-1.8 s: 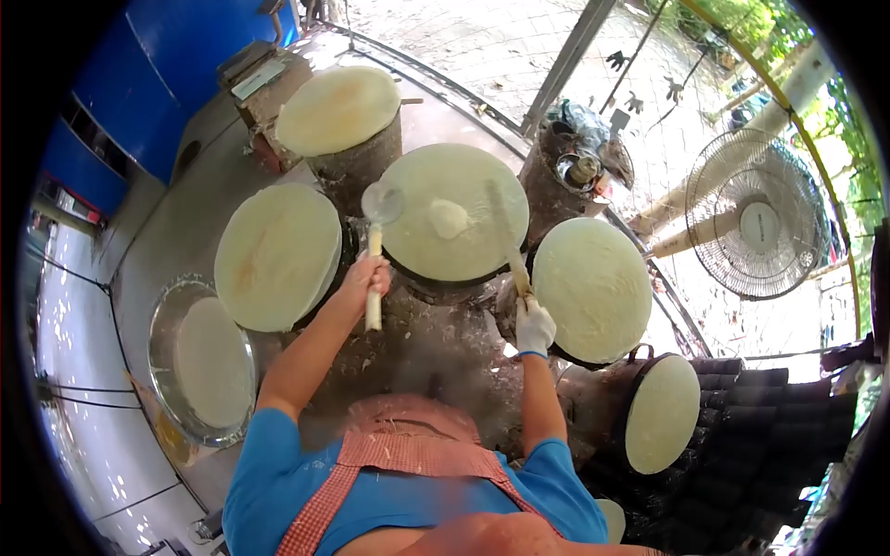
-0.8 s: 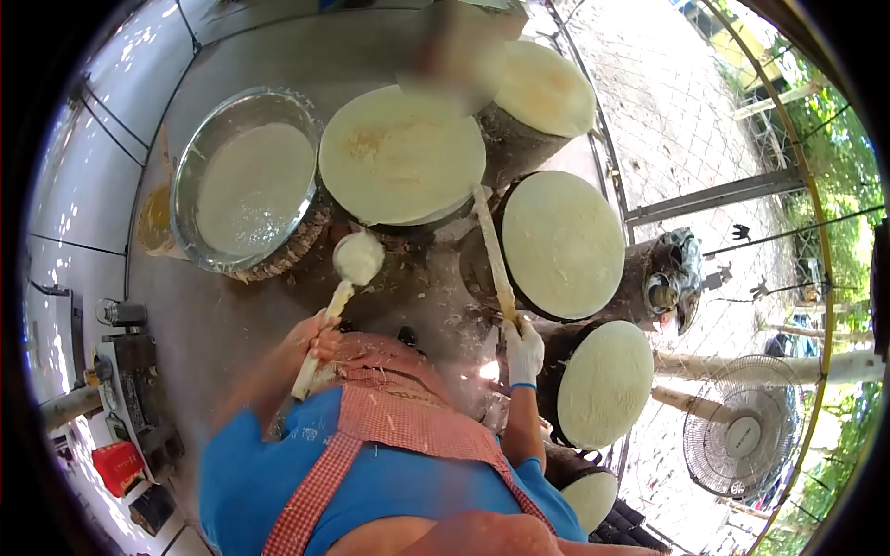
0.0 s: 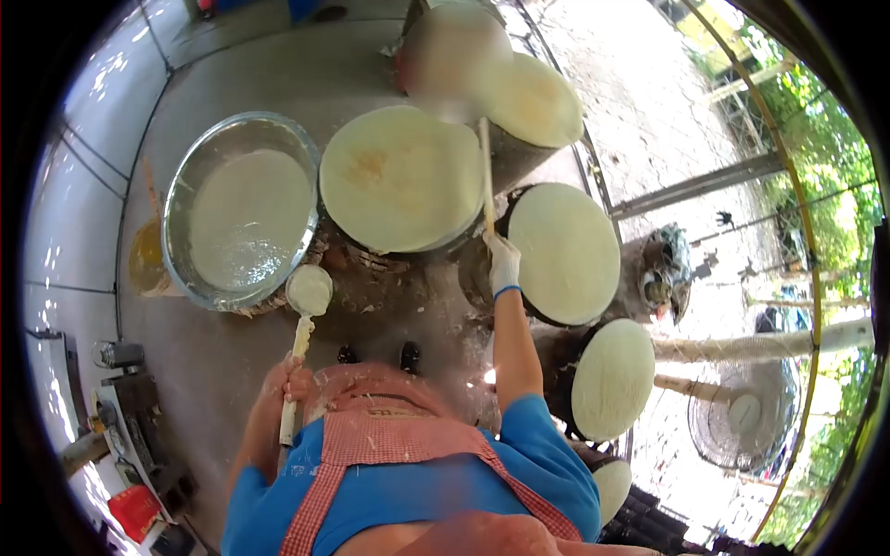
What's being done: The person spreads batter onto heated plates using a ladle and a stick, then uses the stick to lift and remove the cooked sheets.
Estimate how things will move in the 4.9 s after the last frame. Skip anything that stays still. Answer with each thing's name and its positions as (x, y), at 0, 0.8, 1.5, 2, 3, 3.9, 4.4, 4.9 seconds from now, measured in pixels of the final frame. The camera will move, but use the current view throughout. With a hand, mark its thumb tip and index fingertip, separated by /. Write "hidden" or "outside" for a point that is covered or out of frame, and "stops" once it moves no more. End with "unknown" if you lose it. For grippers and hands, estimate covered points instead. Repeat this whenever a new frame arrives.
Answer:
long-handled metal ladle: (302, 338) (256, 348) (312, 282) (299, 286) (195, 260) (103, 240) (299, 239) (388, 149)
flat wooden spreading stick: (487, 177) (562, 79) (471, 45) (482, 99) (245, 255) (226, 236) (393, 284) (408, 219)
thin round cooked crepe: (403, 178) (411, 145) (545, 82) (528, 98) stops
left hand: (295, 355)/(291, 360) (256, 363)/(253, 377) (307, 306)/(304, 319) (298, 303)/(300, 318) (192, 260)/(199, 257) (103, 260)/(105, 262) (287, 240)/(284, 253) (376, 171)/(379, 153)
right hand: (492, 232)/(488, 236) (481, 159)/(485, 155) (569, 76)/(570, 70) (507, 124)/(527, 108) (271, 275)/(291, 271) (271, 280)/(278, 271) (449, 367)/(461, 363) (463, 275)/(467, 264)

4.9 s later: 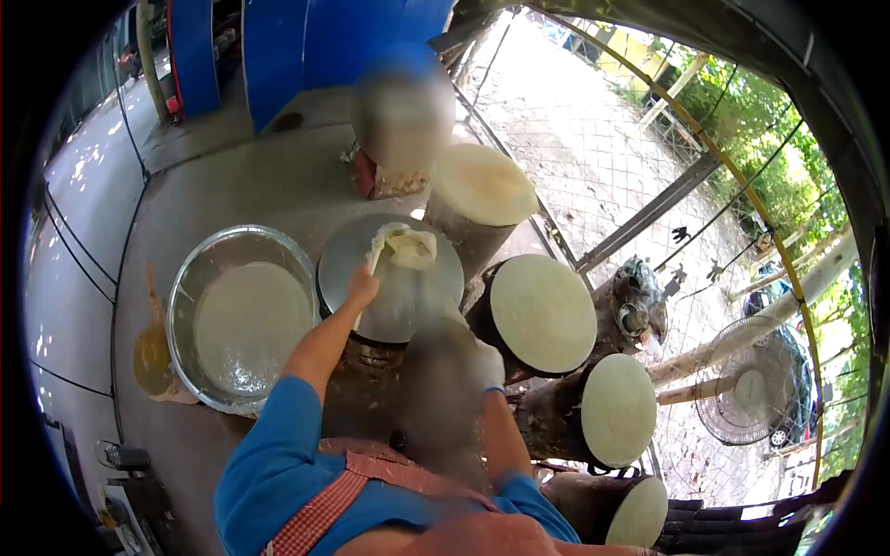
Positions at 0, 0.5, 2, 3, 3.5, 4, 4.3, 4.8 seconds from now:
long-handled metal ladle: (375, 253) (342, 238) (281, 360) (273, 406) (260, 427) (232, 431) (222, 443) (218, 444)
flat wooden spreading stick: (407, 311) (409, 261) (427, 260) (383, 257) (390, 290) (337, 332) (400, 356) (393, 328)
left hand: (368, 274)/(368, 257) (335, 269)/(331, 236) (290, 367)/(274, 335) (290, 434)/(272, 417) (277, 452)/(258, 438) (241, 456)/(229, 435) (228, 473)/(225, 454) (221, 469)/(224, 483)
right hand: (463, 349)/(464, 340) (412, 295)/(418, 297) (455, 279)/(451, 281) (424, 270)/(426, 273) (436, 288)/(436, 292) (357, 381)/(364, 373) (402, 412)/(410, 408) (389, 368)/(395, 362)

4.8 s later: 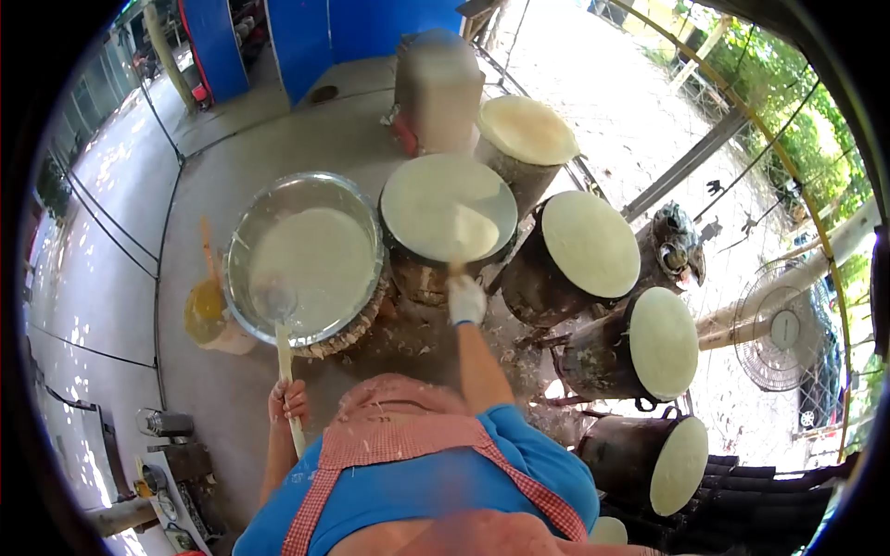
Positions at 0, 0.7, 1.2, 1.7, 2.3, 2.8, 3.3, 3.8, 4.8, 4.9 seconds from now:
long-handled metal ladle: (284, 353) (337, 325) (354, 328) (329, 324) (363, 246) (422, 226) (416, 275) (573, 416) (637, 435) (636, 436)
flat wooden spreading stick: (458, 243) (505, 218) (512, 176) (463, 222) (507, 216) (463, 247) (480, 271) (654, 502) (634, 504) (640, 498)
left hand: (284, 380)/(285, 395) (334, 343)/(327, 359) (351, 351)/(348, 365) (327, 334)/(321, 346) (358, 254)/(357, 260) (417, 231)/(420, 238) (406, 283)/(396, 300) (562, 410)/(563, 414) (634, 430)/(631, 423) (633, 430)/(630, 424)
right hand: (454, 280)/(459, 277) (507, 253)/(505, 259) (518, 222)/(517, 226) (479, 268)/(480, 264) (514, 250)/(518, 256) (479, 286)/(485, 289) (496, 308)/(508, 305) (623, 519)/(618, 523) (602, 534)/(598, 540) (610, 531)/(606, 536)

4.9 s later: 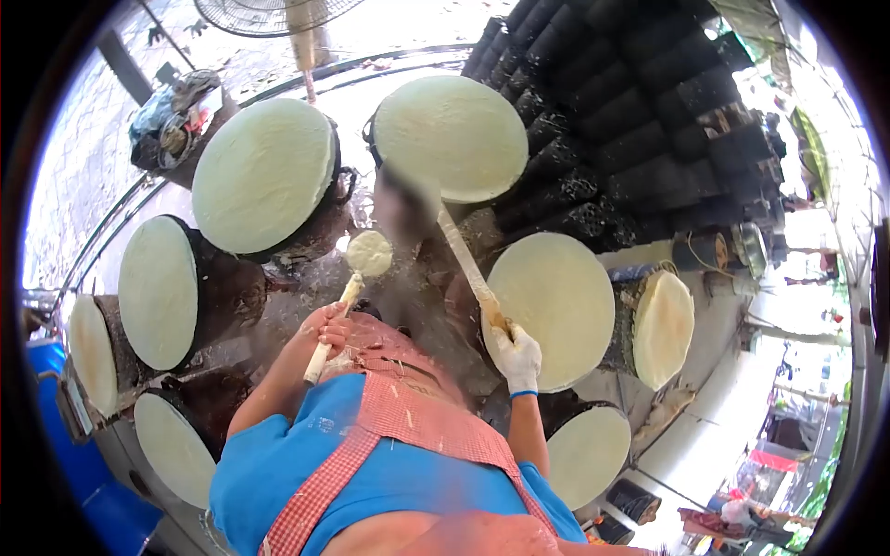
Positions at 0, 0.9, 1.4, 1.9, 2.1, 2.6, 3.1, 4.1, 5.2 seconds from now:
long-handled metal ladle: (349, 295) (325, 262) (328, 248) (352, 255) (370, 265) (451, 329) (464, 333) (296, 549) outside
flat wooden spreading stick: (463, 257) (380, 122) (478, 38) (679, 37) (755, 139) (784, 274) (722, 403) (258, 435) outside
thin round cooked crepe: (451, 138) (444, 133) (477, 106) (584, 90) (657, 167) (710, 363) (688, 341) hidden hidden
left hand: (339, 299)/(325, 319) (324, 268)/(309, 280) (326, 258)/(315, 265) (346, 265)/(339, 266) (361, 270)/(347, 277) (436, 332)/(421, 345) (450, 335)/(437, 354) (314, 554)/(309, 551) outside
right hand: (497, 328)/(507, 320) (446, 133)/(453, 130) (506, 73)/(514, 74) (646, 107)/(646, 111) (728, 184)/(727, 188) (766, 335)/(764, 339) (717, 391)/(712, 386) (325, 427)/(328, 416) outside

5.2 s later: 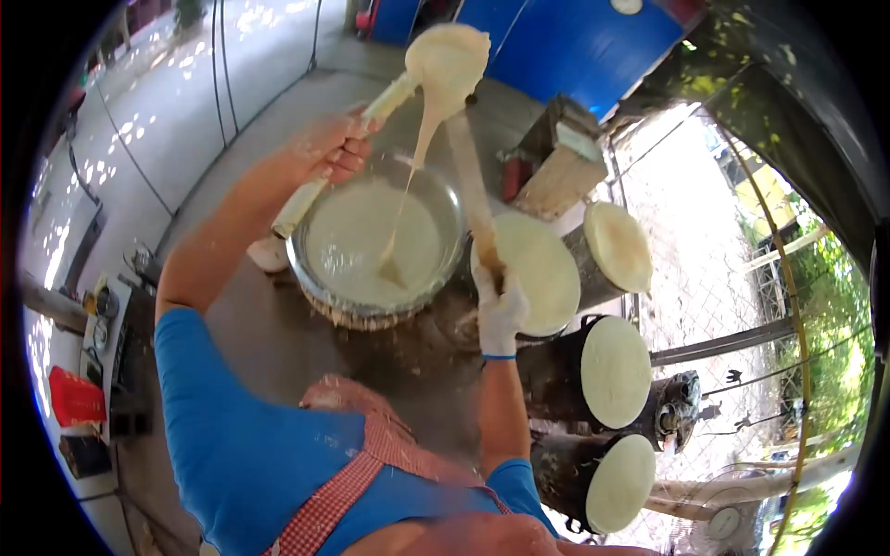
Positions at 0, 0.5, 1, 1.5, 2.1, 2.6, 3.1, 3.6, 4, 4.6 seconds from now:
long-handled metal ladle: (387, 103) (424, 218) (562, 498) outside outside (609, 555) (607, 550) (603, 548) (608, 533) (610, 511)
flat wooden spreading stick: (471, 188) (472, 315) (519, 536) outside outside outside outside outside outside outside
left hand: (375, 127)/(375, 127) (409, 224)/(400, 228) (565, 492)/(562, 495) outside outside (604, 541)/(613, 549) (599, 538)/(616, 544) (594, 538)/(608, 540) (599, 535)/(610, 525) (603, 517)/(606, 504)
right hand: (481, 275)/(493, 271) (476, 387)/(475, 385) outside outside outside outside outside outside outside outside

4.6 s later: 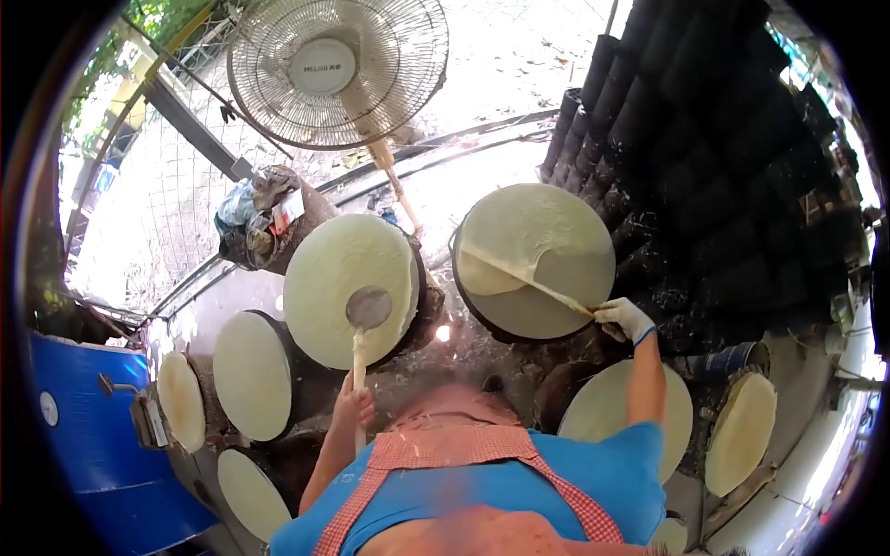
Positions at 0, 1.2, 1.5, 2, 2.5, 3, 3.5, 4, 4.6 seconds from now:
long-handled metal ladle: (359, 359) (303, 396) (306, 403) (354, 398) (352, 382) (345, 379) (396, 315) (476, 317) (380, 434)
flat wooden spreading stick: (528, 281) (494, 339) (539, 342) (531, 328) (579, 293) (542, 294) (584, 307) (513, 340) (433, 360)
left hand: (363, 390)/(355, 365) (294, 422)/(300, 405) (298, 425)/(294, 434) (339, 413)/(329, 423) (336, 406)/(327, 416) (333, 395)/(323, 405) (389, 327)/(376, 337) (471, 325)/(472, 325) (383, 435)/(374, 450)
right hand: (592, 308)/(586, 304) (473, 387)/(485, 382) (513, 384)/(523, 383) (516, 378)/(522, 377) (565, 319)/(568, 318) (537, 357)/(542, 354) (571, 361)/(576, 360) (511, 392)/(520, 390) (473, 429)/(483, 415)

